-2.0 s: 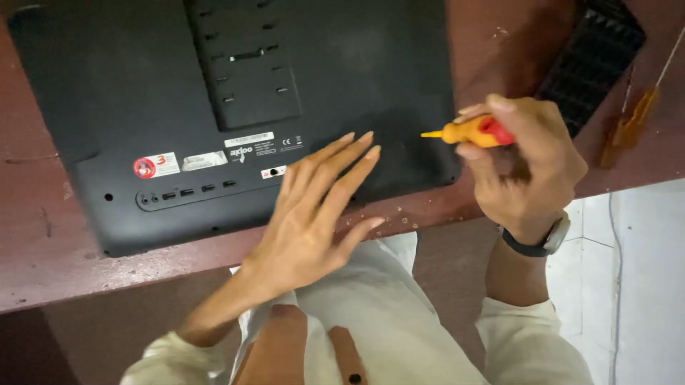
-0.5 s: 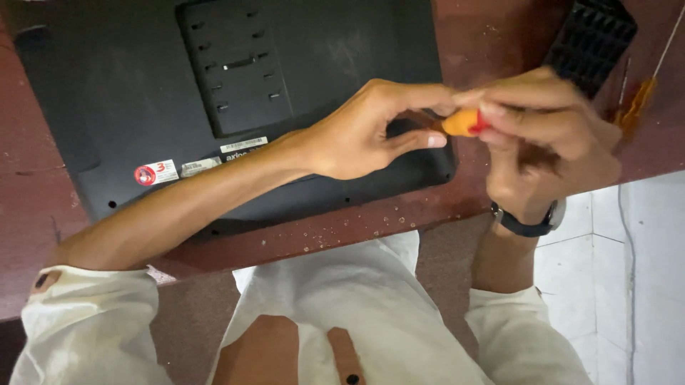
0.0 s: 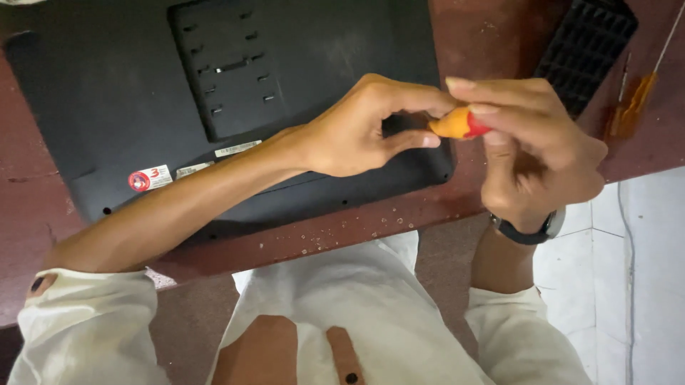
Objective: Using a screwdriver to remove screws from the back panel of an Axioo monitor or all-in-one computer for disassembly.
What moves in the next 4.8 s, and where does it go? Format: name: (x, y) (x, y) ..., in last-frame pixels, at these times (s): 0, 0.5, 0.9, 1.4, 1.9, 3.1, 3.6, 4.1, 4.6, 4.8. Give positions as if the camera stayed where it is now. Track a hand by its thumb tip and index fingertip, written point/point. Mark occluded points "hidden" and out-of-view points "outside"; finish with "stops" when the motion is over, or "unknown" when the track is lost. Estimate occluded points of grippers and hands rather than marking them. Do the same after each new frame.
yellow screwdriver with red cap: (456, 124) (451, 130) (442, 133) (452, 119) (451, 117) (459, 119) (453, 128) (441, 134) (435, 132) (448, 126)
left hand: (444, 143)/(461, 128) (456, 159)/(452, 129) (454, 164)/(444, 130) (461, 156)/(452, 119) (443, 139)/(460, 116) (400, 132)/(448, 102) (394, 127)/(441, 105) (403, 133)/(447, 112) (424, 140)/(453, 114) (448, 153)/(446, 131)
right hand: (492, 116)/(474, 110) (485, 163)/(472, 125) (444, 164)/(450, 111) (441, 119)/(467, 121) (474, 116)/(473, 96) (451, 127)/(481, 102) (432, 135)/(468, 117) (419, 136)/(444, 135) (449, 130)/(446, 115) (445, 169)/(453, 107)

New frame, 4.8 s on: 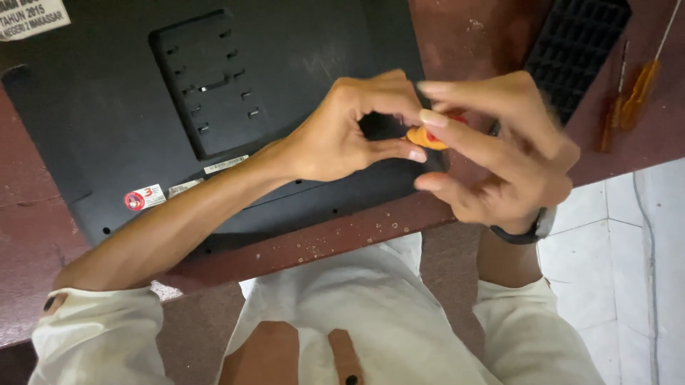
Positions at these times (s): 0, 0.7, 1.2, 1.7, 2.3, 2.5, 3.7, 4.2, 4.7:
yellow screwdriver with red cap: (426, 136) (427, 135) (422, 137) (413, 148) (418, 133) (427, 137) (433, 143) (440, 140) (426, 143)
left hand: (431, 161)/(428, 140) (426, 144)/(446, 119) (423, 146)/(438, 117) (418, 159)/(436, 134) (365, 137)/(417, 69) (360, 128)/(404, 74) (378, 128)/(408, 87) stops
right hand: (421, 182)/(426, 119) (446, 135)/(423, 113) (450, 129)/(422, 119) (427, 150)/(420, 139) (399, 143)/(428, 116) (410, 144)/(443, 120) (421, 145)/(450, 131) (424, 149)/(462, 128) (405, 153)/(444, 138)

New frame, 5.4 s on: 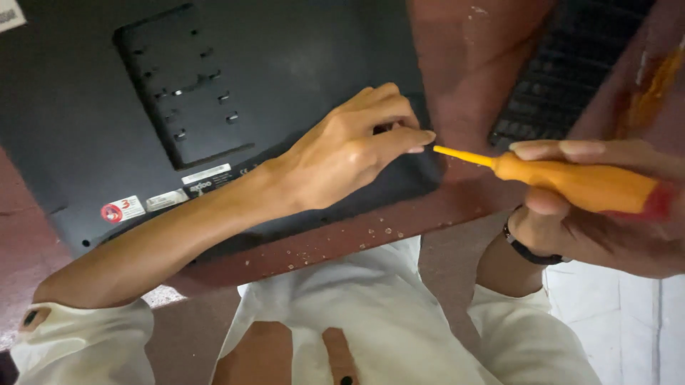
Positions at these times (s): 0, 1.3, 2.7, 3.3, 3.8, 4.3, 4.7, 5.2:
yellow screwdriver with red cap: (562, 180) (462, 255) (350, 236) (329, 253) (352, 248) (329, 258) (340, 243) (344, 240)
left hand: (409, 131)/(432, 135) (322, 177)/(333, 169) (310, 261)/(322, 218) (330, 255)/(323, 196) (247, 260)/(238, 263) (245, 260)/(241, 265) (242, 263)/(239, 267) (249, 269)/(246, 274)
right hand: (534, 169)/(571, 149) (489, 270)/(480, 241) (318, 247)/(354, 231) (316, 278)/(307, 262) (393, 277)/(374, 268) (369, 274)/(347, 269) (318, 258)/(352, 242) (319, 254)/(350, 218)

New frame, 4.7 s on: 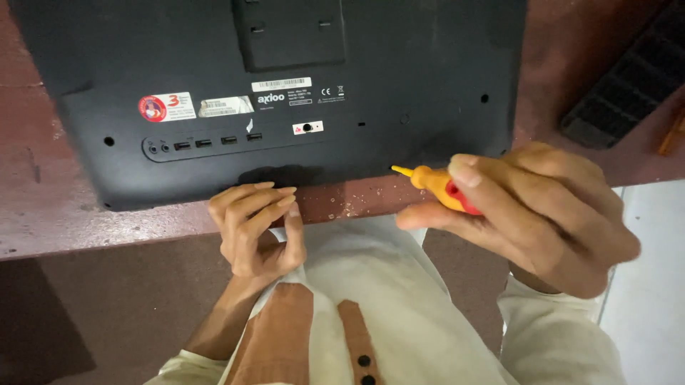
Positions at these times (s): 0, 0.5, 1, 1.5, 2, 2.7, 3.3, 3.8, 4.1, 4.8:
yellow screwdriver with red cap: (439, 185) (440, 183) (438, 206) (438, 185) (432, 201) (430, 189) (420, 200) (425, 211) (428, 217) (415, 200)
left hand: (288, 201)/(288, 204) (302, 207)/(301, 211) (354, 209)/(350, 183) (418, 205)/(428, 143) (439, 201)/(439, 186) (427, 203)/(455, 151) (436, 207)/(445, 181) (409, 189)/(425, 197) (452, 227)/(436, 204) (422, 215)/(442, 152)
right hand: (398, 202)/(467, 183) (400, 197)/(460, 159) (454, 183)/(428, 171) (408, 226)/(455, 147) (430, 227)/(432, 161) (462, 191)/(443, 197) (458, 220)/(438, 228) (443, 252)/(421, 237) (462, 205)/(434, 208) (478, 234)/(432, 226)

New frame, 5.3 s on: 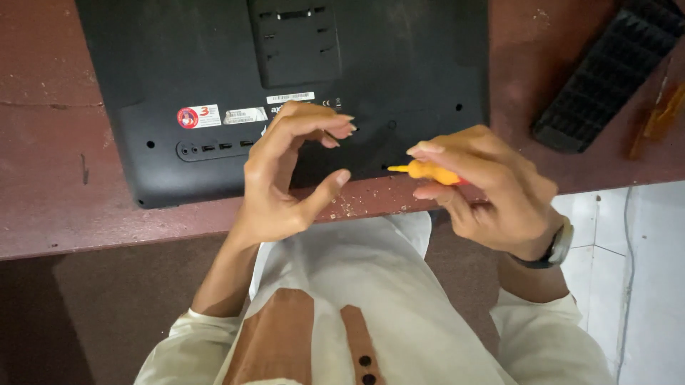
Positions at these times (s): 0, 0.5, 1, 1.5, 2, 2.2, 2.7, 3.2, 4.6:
yellow screwdriver with red cap: (428, 171) (417, 173) (420, 165) (389, 165) (415, 169) (413, 175) (410, 174) (398, 182) (409, 181)
left hand: (350, 165)/(345, 121) (343, 169)/(344, 147) (338, 165)/(341, 144) (338, 165)/(341, 144) (337, 162)/(341, 143) (338, 163)/(342, 142) (339, 164)/(340, 143) (347, 170)/(352, 147) (414, 181)/(397, 168)
right hand: (421, 187)/(430, 149) (408, 186)/(417, 160) (374, 181)/(419, 132) (370, 175)/(373, 114) (409, 177)/(404, 129) (409, 177)/(396, 139) (395, 183)/(398, 138) (387, 196)/(387, 146) (396, 209)/(418, 165)

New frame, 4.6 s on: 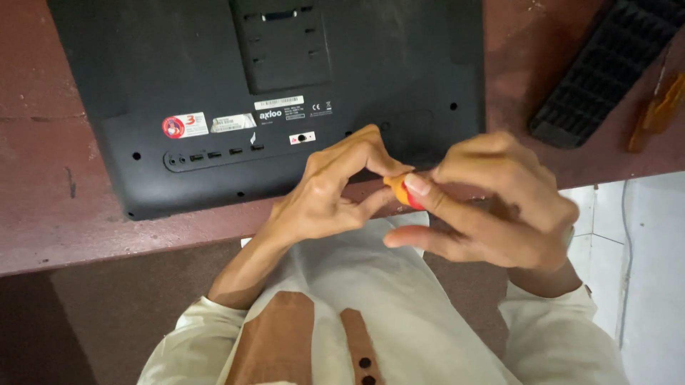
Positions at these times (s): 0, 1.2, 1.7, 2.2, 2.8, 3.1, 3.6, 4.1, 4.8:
left hand: (408, 188)/(390, 176) (399, 196)/(420, 146) (404, 200)/(407, 186) (396, 196)/(412, 161) (405, 187)/(412, 171) (403, 212)/(415, 170) (408, 194)/(421, 167) (410, 204)/(414, 166) (356, 182)/(367, 122)
right hand: (390, 219)/(411, 175) (422, 198)/(417, 204) (442, 224)/(405, 208) (423, 199)/(406, 193) (413, 217)/(410, 212) (419, 197)/(429, 196) (431, 191)/(435, 182) (433, 197)/(415, 189) (399, 189)/(423, 178)

